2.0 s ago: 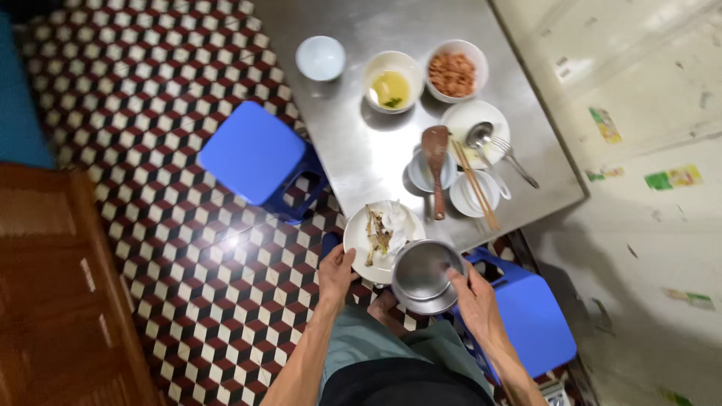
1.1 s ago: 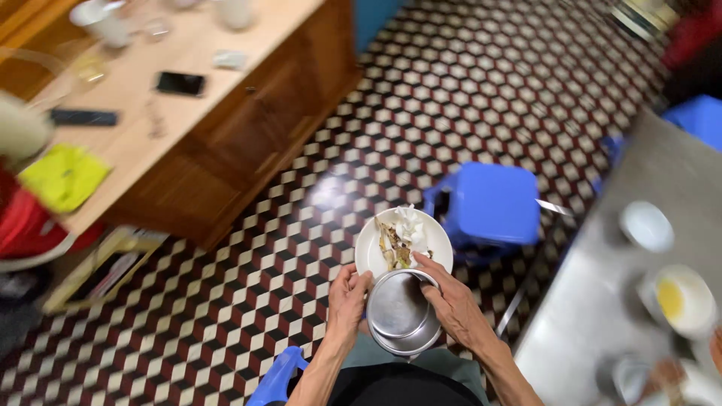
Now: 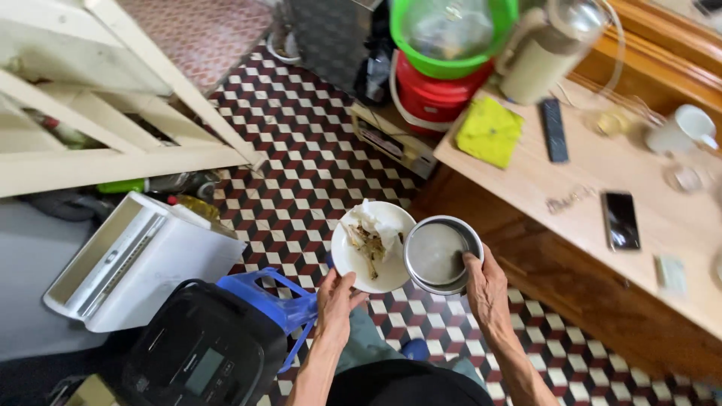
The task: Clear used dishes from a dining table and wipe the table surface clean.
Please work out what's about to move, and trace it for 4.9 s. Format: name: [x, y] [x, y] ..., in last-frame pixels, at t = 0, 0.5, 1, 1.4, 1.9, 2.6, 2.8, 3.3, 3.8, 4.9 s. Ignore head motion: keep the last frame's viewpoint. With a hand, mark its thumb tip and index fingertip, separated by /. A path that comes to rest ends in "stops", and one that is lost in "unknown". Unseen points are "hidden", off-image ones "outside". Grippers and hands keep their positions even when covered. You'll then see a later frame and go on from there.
white plate: [375, 247] [275, 129] [227, 39] outside outside outside outside outside outside outside
small steel pot: [443, 255] [342, 117] [286, 25] outside outside outside outside outside outside outside
food scraps and crumpled tissue: [370, 236] [267, 121] [219, 36] outside outside outside outside outside outside outside
left hand: [351, 274]/[352, 264] [258, 153]/[258, 149] [215, 60]/[216, 67] outside outside outside outside outside outside outside
right hand: [471, 256]/[465, 244] [357, 99]/[359, 109] outside/[306, 18] outside outside outside outside outside outside outside

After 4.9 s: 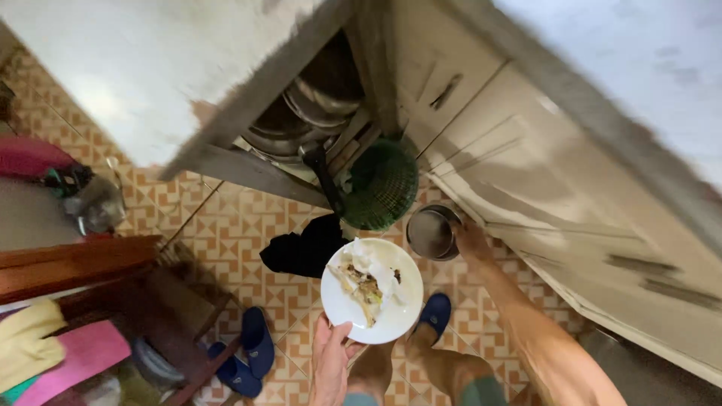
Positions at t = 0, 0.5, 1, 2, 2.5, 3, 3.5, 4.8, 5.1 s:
white plate: [371, 290] [368, 266] [371, 242] [381, 210] [597, 291] outside outside outside outside
small steel pot: [434, 232] [400, 202] [469, 246] [498, 307] outside outside outside outside outside
food scraps and crumpled tissue: [365, 280] [363, 258] [368, 236] hidden hidden hidden hidden hidden hidden
left hand: [346, 324]/[342, 304] [349, 292]/[345, 281] [358, 269]/[345, 257] [360, 237]/[337, 215] [516, 327]/[472, 278] outside outside outside outside
right hand: [452, 222]/[456, 226] [411, 194]/[417, 202] [491, 251]/[487, 259] [524, 313]/[527, 302] outside outside outside outside outside

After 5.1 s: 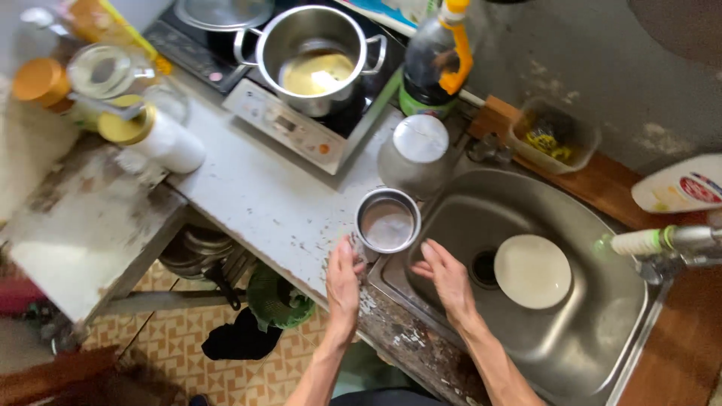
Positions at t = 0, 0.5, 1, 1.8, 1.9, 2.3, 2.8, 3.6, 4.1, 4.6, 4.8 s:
left hand: [341, 247]/[348, 236] [302, 385]/[310, 357] outside outside outside outside outside unknown
right hand: [428, 249]/[427, 242] [375, 328]/[377, 295] outside outside outside outside outside outside unknown

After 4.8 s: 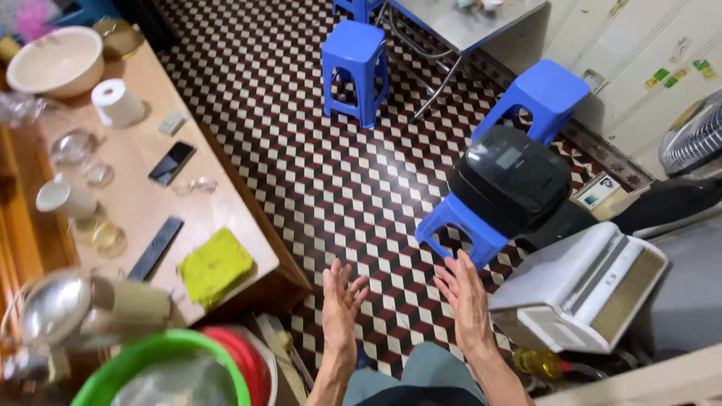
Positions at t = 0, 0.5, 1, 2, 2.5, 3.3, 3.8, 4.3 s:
left hand: [327, 274]/[336, 262] [347, 136]/[354, 146] [378, 52]/[382, 70] outside outside outside outside outside
right hand: [464, 264]/[462, 251] [444, 147]/[443, 154] [458, 46]/[455, 62] outside outside outside outside outside

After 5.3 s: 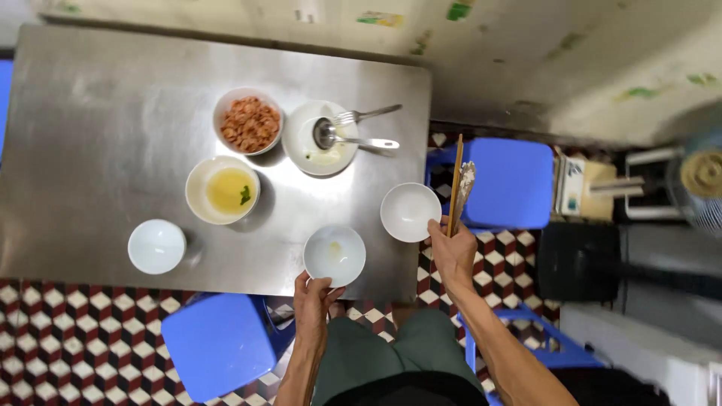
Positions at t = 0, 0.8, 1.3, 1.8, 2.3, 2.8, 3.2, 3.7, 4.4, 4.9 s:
pale blue rice bowl: [334, 256] outside outside outside outside outside outside outside outside outside
white rice bowl: [411, 212] outside outside outside outside outside outside outside outside outside
wooden rice paddle: [463, 195] outside outside outside outside outside outside outside outside outside
pair of wooden chopsticks: [455, 189] outside outside outside outside outside outside outside outside outside
left hand: [326, 279]/[318, 267] outside outside outside outside outside outside outside outside outside
right hand: [430, 222]/[433, 220] outside outside outside outside outside outside outside outside outside

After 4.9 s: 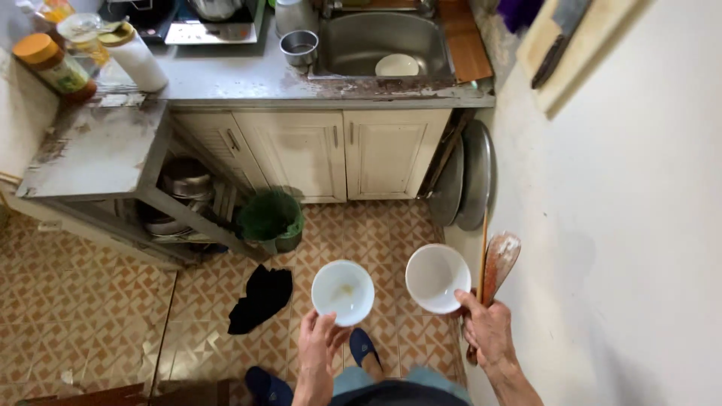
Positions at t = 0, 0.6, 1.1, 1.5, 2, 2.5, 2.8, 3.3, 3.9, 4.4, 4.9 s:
white plate: [397, 67] [397, 67] [397, 67] [397, 67] [397, 67] [397, 67] [395, 69] [369, 64] [373, 44] stops
pale blue rice bowl: [343, 292] [357, 117] [364, 17] [357, 43] [346, 57] stops
white rice bowl: [438, 277] [429, 130] [424, 40] [410, 34] [412, 40] [420, 60] [417, 63] [402, 78] [399, 61] stops
wooden rice paddle: [498, 268] [474, 121] [463, 27] [438, 24] [431, 35] [437, 54] [433, 57] [418, 68] [411, 64] [404, 69] [402, 64]
pair of wooden chopsticks: [482, 271] [453, 84] outside outside outside [427, 6] [422, 11] [409, 35] [408, 19] [408, 6] [408, 6]
left hand: [329, 309]/[323, 302] [345, 156]/[340, 162] [352, 59]/[348, 64] [350, 72]/[347, 76] [343, 88]/[344, 90] [382, 87]/[385, 94] [380, 88]/[384, 94] [366, 88]/[369, 91] [374, 74]/[373, 80] [393, 96]/[392, 105] [376, 46]/[375, 53]
right hand: [460, 294]/[462, 310] [443, 142]/[443, 156] [437, 48]/[436, 58] [423, 40]/[422, 52] [425, 43]/[427, 51] [433, 64]/[433, 72] [430, 65]/[431, 74] [415, 77]/[419, 83] [421, 70]/[422, 66] [419, 76]/[421, 71] [406, 71]/[413, 79]

